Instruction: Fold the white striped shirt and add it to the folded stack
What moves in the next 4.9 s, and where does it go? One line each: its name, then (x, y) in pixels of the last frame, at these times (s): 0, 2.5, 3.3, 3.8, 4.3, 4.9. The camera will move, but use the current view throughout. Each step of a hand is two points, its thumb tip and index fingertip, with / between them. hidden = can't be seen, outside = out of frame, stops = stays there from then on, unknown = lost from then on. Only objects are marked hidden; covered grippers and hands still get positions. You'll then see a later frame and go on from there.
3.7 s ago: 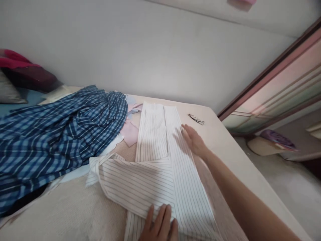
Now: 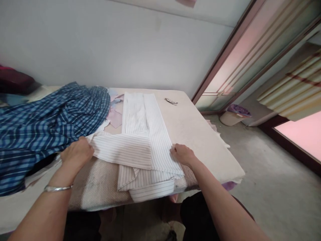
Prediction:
white striped shirt: (144, 142) (145, 140) (150, 136) (147, 136) stops
left hand: (90, 145)/(84, 145) (81, 134)/(75, 132) (144, 101)/(139, 97) (137, 126)/(131, 125) (136, 131)/(137, 128) (151, 163)/(158, 155)
right hand: (172, 150)/(175, 152) (155, 149)/(152, 148) (162, 131)/(154, 144) (153, 157)/(155, 152) (156, 154)/(156, 152) (158, 149)/(158, 148)

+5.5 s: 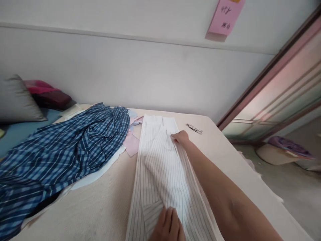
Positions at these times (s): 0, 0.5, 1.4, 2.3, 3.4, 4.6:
white striped shirt: (165, 171) (163, 170) (166, 180) (164, 176) stops
left hand: (177, 224)/(180, 220) (179, 219)/(180, 217) (182, 229)/(183, 228) (176, 232)/(182, 222) (181, 229)/(182, 218) outside/(184, 226)
right hand: (173, 136)/(176, 137) (174, 130)/(173, 130) (210, 213)/(213, 222) (205, 201)/(204, 202) (172, 133)/(173, 131) (146, 173)/(146, 158)

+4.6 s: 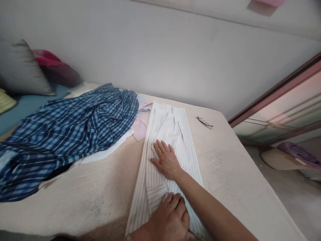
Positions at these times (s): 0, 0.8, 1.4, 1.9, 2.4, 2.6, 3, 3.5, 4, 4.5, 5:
white striped shirt: (170, 164) (169, 152) (170, 151) (168, 150) (167, 151) (168, 152) (169, 149) (171, 150) (169, 153) (169, 154) (171, 153)
left hand: (195, 234)/(184, 209) (172, 140)/(168, 133) (175, 132)/(172, 124) (174, 129)/(173, 123) (156, 111)/(156, 108) (155, 111)/(156, 108) (156, 104)/(158, 106) (159, 118)/(156, 115) (159, 117)/(158, 112) (156, 115)/(155, 110) (165, 119)/(165, 110)
right hand: (152, 158)/(153, 144) (170, 125)/(170, 120) (171, 115)/(171, 105) (166, 104)/(172, 104) (183, 111)/(183, 111) (181, 112)/(181, 112) (186, 112)/(186, 112) (190, 122)/(187, 124) (186, 124)/(187, 122) (187, 122)/(188, 120) (186, 120)/(186, 116)

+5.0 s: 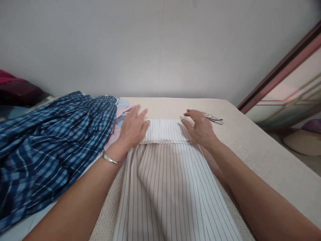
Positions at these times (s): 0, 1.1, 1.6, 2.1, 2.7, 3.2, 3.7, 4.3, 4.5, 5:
white striped shirt: (170, 177) outside outside outside outside outside outside outside outside outside
left hand: (150, 124)/(149, 112) outside outside outside outside outside unknown
right hand: (182, 120)/(181, 115) outside unknown

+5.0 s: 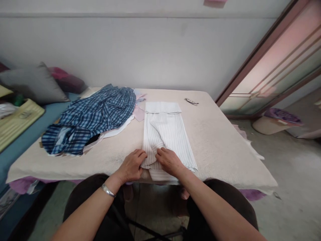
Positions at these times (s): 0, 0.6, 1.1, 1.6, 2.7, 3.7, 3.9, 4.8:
white striped shirt: (166, 139) (166, 138) (165, 137) (166, 137) (167, 138) (169, 161) (169, 137) (165, 133)
left hand: (139, 168)/(148, 160) (141, 163)/(141, 166) (162, 153)/(161, 152) (162, 150)/(164, 147) (134, 170)/(147, 158) (132, 180)/(140, 181) (147, 125)/(145, 127) (149, 120)/(149, 118)
right hand: (160, 158)/(158, 160) (162, 159)/(159, 158) (167, 148)/(168, 148) (171, 143)/(170, 145) (201, 162)/(191, 153) (211, 188)/(206, 194) (192, 128)/(192, 133) (185, 124)/(185, 126)

